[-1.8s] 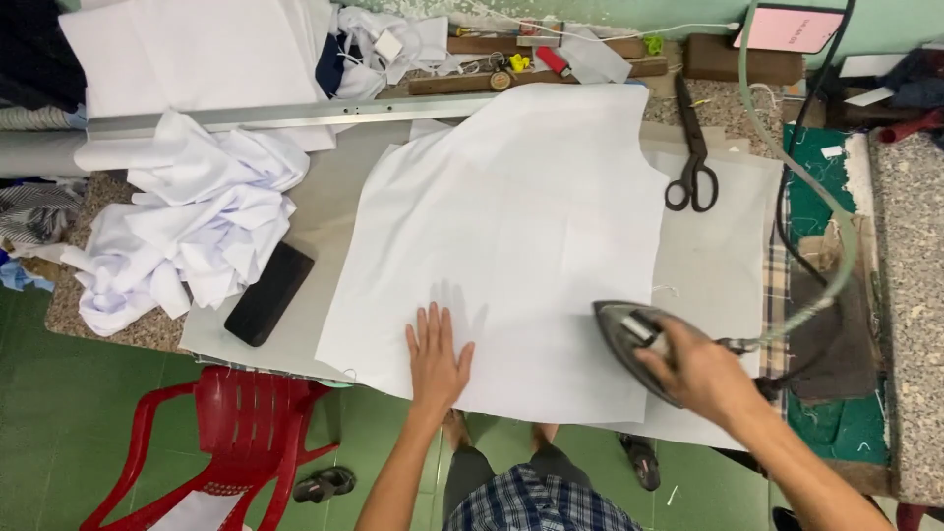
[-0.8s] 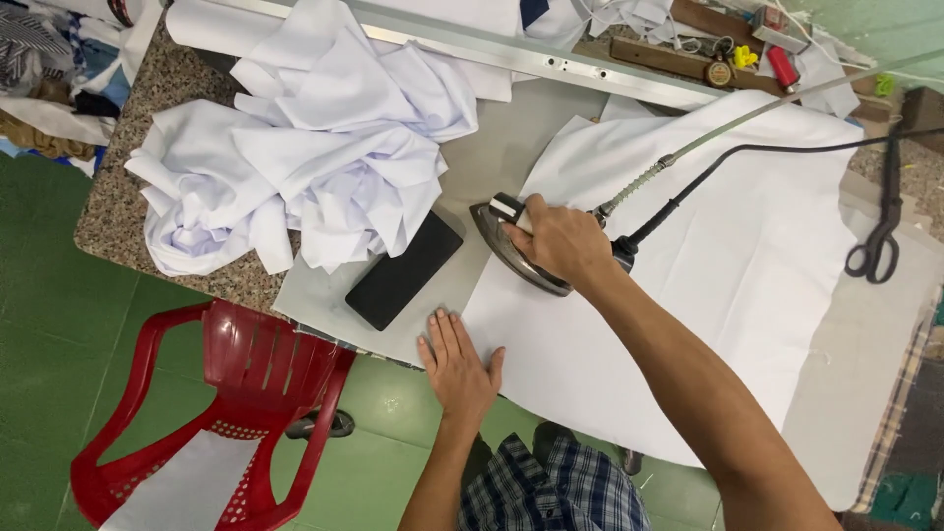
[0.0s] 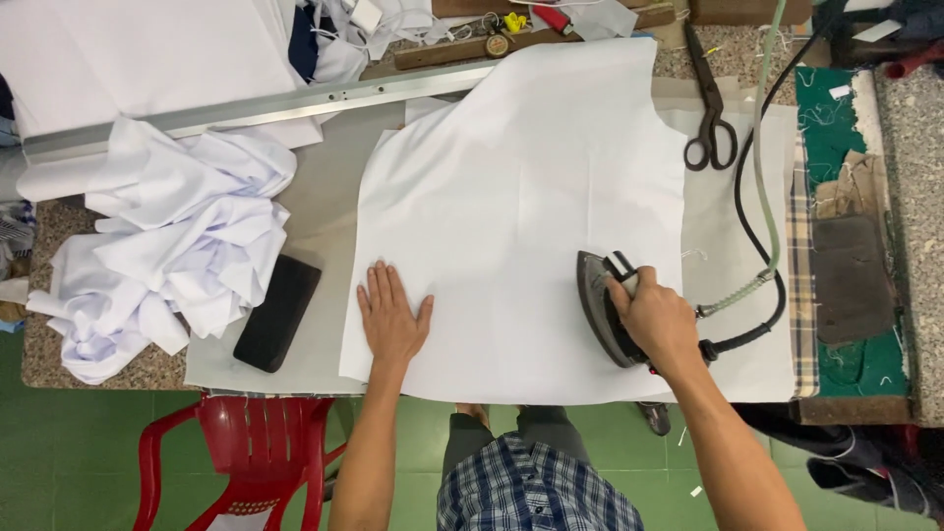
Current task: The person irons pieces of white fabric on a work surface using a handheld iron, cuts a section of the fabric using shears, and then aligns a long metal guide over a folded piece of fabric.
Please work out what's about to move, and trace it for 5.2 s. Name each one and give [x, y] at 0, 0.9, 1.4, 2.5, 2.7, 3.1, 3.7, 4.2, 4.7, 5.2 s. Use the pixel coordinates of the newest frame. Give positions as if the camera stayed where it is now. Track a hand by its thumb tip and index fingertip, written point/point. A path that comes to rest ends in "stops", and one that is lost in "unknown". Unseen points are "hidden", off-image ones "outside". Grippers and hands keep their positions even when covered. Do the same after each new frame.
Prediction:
steam iron: [621, 310] [528, 387] [502, 362] [541, 394] [578, 352] [511, 294] [427, 222] [601, 262] [776, 284] [790, 253]
black rectangular block: [277, 313] [277, 313] [277, 313] [277, 313] [277, 313] [277, 313] [284, 300] [293, 314] [594, 328] [395, 299]
left hand: [431, 297]/[391, 268] [338, 361]/[293, 356] [442, 412]/[476, 378] [441, 428]/[482, 394] [444, 436]/[483, 400] [351, 359]/[315, 354] [309, 308]/[287, 281] [316, 330]/[287, 307] [610, 349]/[613, 315] [419, 316]/[394, 282]
right hand: [607, 285]/[639, 288] [502, 429]/[506, 394] [472, 386]/[475, 348] [523, 419]/[517, 385] [559, 377]/[555, 339] [486, 331]/[485, 296] [390, 200]/[425, 207] [598, 228]/[623, 249] [781, 243]/[799, 268] [778, 287]/[834, 248]

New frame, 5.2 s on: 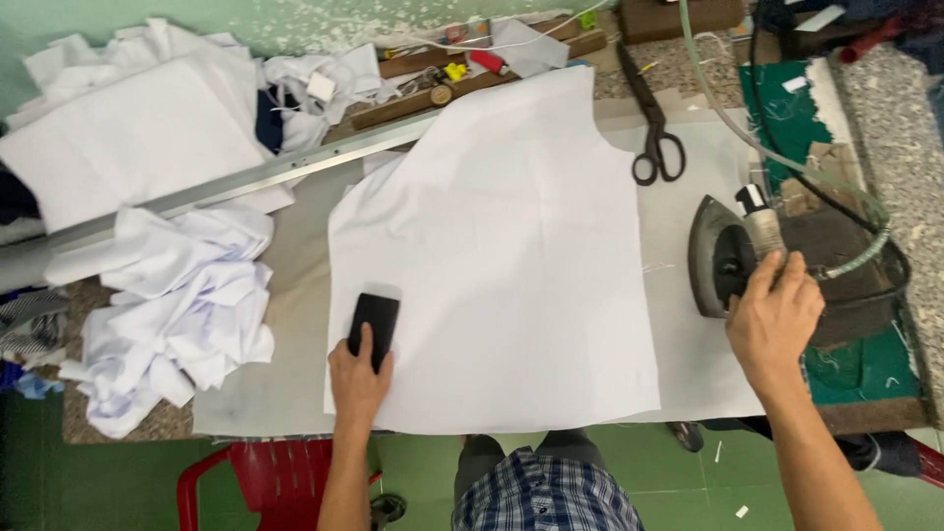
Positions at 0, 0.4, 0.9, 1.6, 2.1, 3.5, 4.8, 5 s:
black rectangular block: [370, 338] [278, 362] [266, 372] stops
white fabric shirt panel: [494, 265] [494, 265] [482, 280] [490, 310] [498, 317] [490, 296] stops
left hand: [390, 353]/[365, 323] [298, 373]/[267, 349] [394, 316]/[373, 284] [406, 424]/[380, 388] [378, 311]/[353, 286] [509, 335]/[475, 301] [812, 440]/[795, 440] [823, 491]/[864, 474]
right hand: [737, 294]/[778, 251] [753, 299]/[779, 246] [564, 316]/[558, 288] [562, 430]/[576, 385] [586, 387]/[606, 351] [748, 289]/[773, 260] [710, 228]/[725, 212] [705, 229]/[722, 211]

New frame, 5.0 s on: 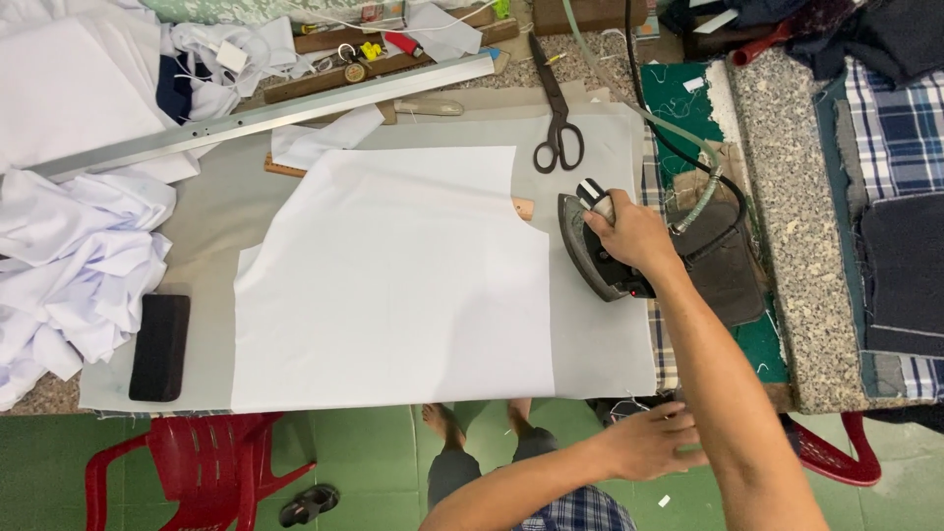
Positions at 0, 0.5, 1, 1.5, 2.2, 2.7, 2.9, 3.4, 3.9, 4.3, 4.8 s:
steam iron: [603, 246] [480, 363] [235, 341] [235, 335] [465, 302] [396, 301] [357, 290] [302, 277] [225, 249] [230, 248] [371, 264]
black rectangular block: [159, 347] [159, 347] [159, 347] [159, 347] [159, 347] [159, 347] [159, 347] [159, 347] [154, 348] [180, 352] [286, 262]
left hand: [690, 468]/[721, 451] [388, 347]/[365, 317] [224, 384]/[193, 366] [227, 375]/[181, 359] [303, 325]/[273, 297] [297, 219]/[281, 221] [313, 221]/[305, 226] [229, 169]/[244, 168] [151, 313]/[122, 299] [185, 344]/[153, 326] [296, 269]/[282, 241]
right hand: [587, 213]/[610, 198] [452, 374]/[463, 341] [209, 364]/[235, 333] [201, 331]/[244, 314] [453, 278]/[485, 283] [368, 309]/[391, 286] [328, 306]/[349, 284] [276, 296]/[294, 270] [197, 268]/[214, 242] [189, 242]/[227, 225] [353, 235]/[380, 242]

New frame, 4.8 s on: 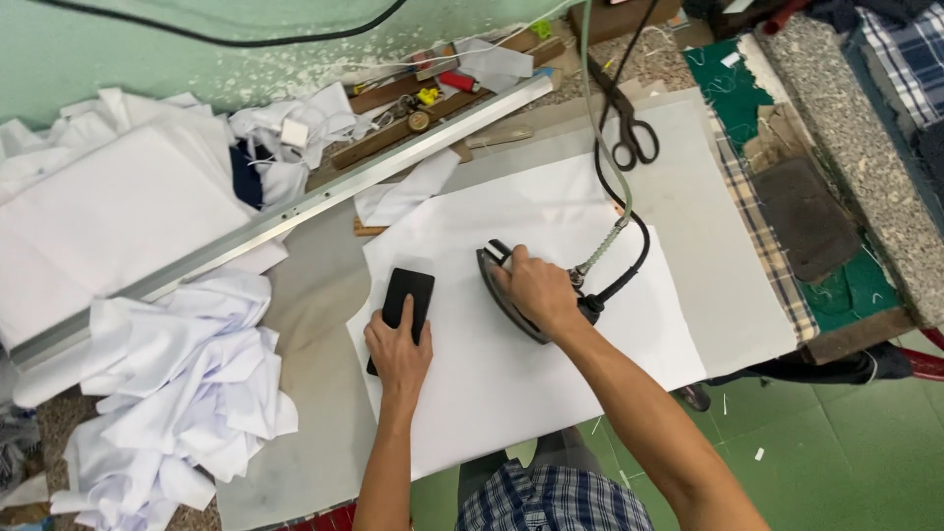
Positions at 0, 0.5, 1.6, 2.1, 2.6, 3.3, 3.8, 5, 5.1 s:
steam iron: [525, 294] [646, 259] [406, 408] [356, 353] [333, 326] [443, 311] [608, 290] [668, 278] [654, 307]
black rectangular block: [401, 319] [399, 313] [428, 488] [416, 433] [421, 432] [388, 371] [366, 328] [432, 369] [433, 369]
left hand: [423, 321]/[408, 297] [424, 307]/[408, 285] [440, 508]/[430, 478] [421, 443]/[412, 418] [435, 446]/[419, 417] [407, 372]/[386, 352] [386, 331]/[363, 313] [458, 366]/[432, 351] [459, 364]/[432, 351]
right hand: [496, 270]/[519, 270] [627, 232]/[653, 234] [369, 434]/[393, 399] [336, 380]/[355, 347] [310, 354]/[325, 317] [405, 295]/[435, 291] [593, 251]/[622, 260] [638, 259]/[662, 258] [621, 292]/[644, 288]

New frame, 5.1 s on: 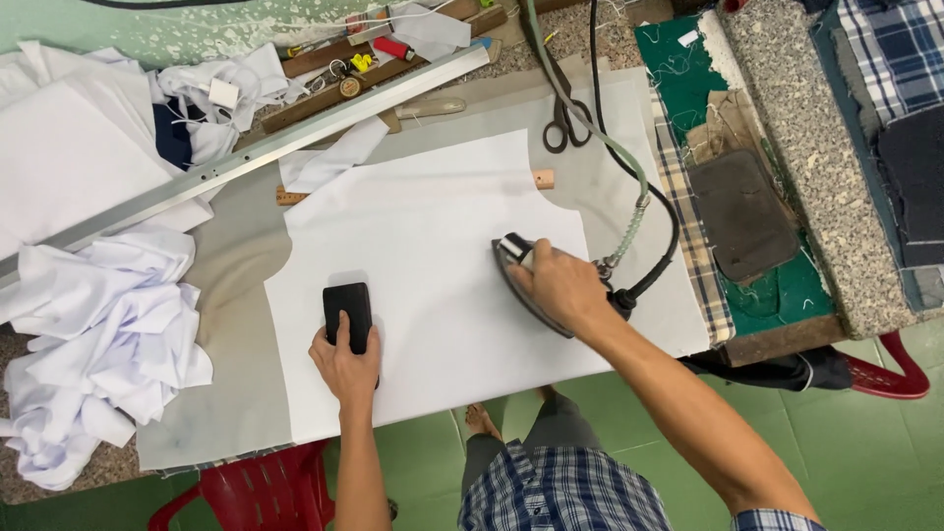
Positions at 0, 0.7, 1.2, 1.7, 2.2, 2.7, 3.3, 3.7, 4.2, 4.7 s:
steam iron: [544, 286] [521, 337] [637, 284] [659, 223] [653, 230] [517, 261] [577, 235] [627, 240] [672, 265] [663, 263]
black rectangular block: [350, 332] [333, 349] [465, 314] [531, 309] [385, 332] [376, 269] [376, 271] [498, 295] [577, 220] [490, 303]
left hand: [371, 329]/[344, 314] [354, 346]/[327, 331] [487, 323]/[464, 296] [550, 329]/[536, 297] [406, 334]/[379, 317] [399, 273]/[375, 253] [399, 276]/[374, 251] [518, 315]/[503, 281] [602, 223]/[577, 200] [498, 328]/[494, 291]
right hand: [511, 269]/[541, 267] [486, 315]/[516, 320] [616, 256]/[648, 263] [657, 275]/[677, 224] [646, 214]/[672, 181] [491, 244]/[507, 223] [553, 217]/[578, 222] [608, 212]/[633, 216] [656, 231]/[687, 232] [650, 232]/[674, 227]

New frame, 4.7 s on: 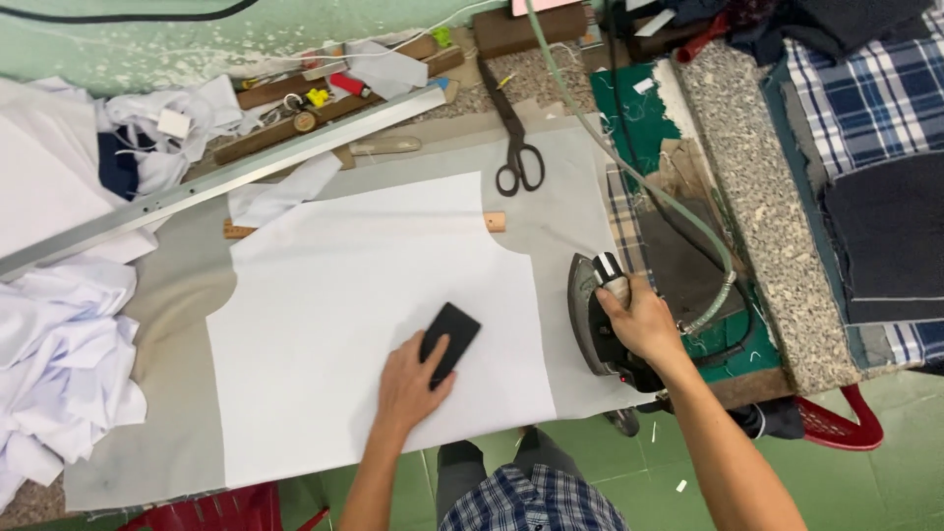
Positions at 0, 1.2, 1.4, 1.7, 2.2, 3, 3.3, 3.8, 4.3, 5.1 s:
steam iron: [612, 317] [298, 329] [389, 363] [510, 364] [710, 272] [708, 260] stops
black rectangular block: [441, 348] [174, 430] [194, 413] [377, 361] [476, 336] [428, 340] [237, 378] [150, 384] [157, 377] [157, 377]
white fabric shirt panel: [376, 324] [376, 324] [376, 324] [376, 324] [376, 324] [376, 324] [376, 324] [376, 324] [378, 325] [389, 359]
left hand: [449, 374]/[446, 337] [203, 436]/[166, 419] [219, 420]/[183, 404] [393, 380]/[384, 348] [490, 357]/[489, 326] [446, 360]/[441, 329] [267, 386]/[239, 362] [197, 365]/[161, 348] [258, 259]/[251, 246] [310, 261]/[307, 250]
right hand: [595, 289]/[623, 283] [228, 309]/[276, 310] [334, 353]/[371, 346] [481, 339]/[513, 343] [728, 238]/[750, 232] [615, 287]/[590, 252] [488, 259]/[482, 243] [387, 212]/[389, 209] [444, 194]/[434, 175] [492, 286]/[484, 281]

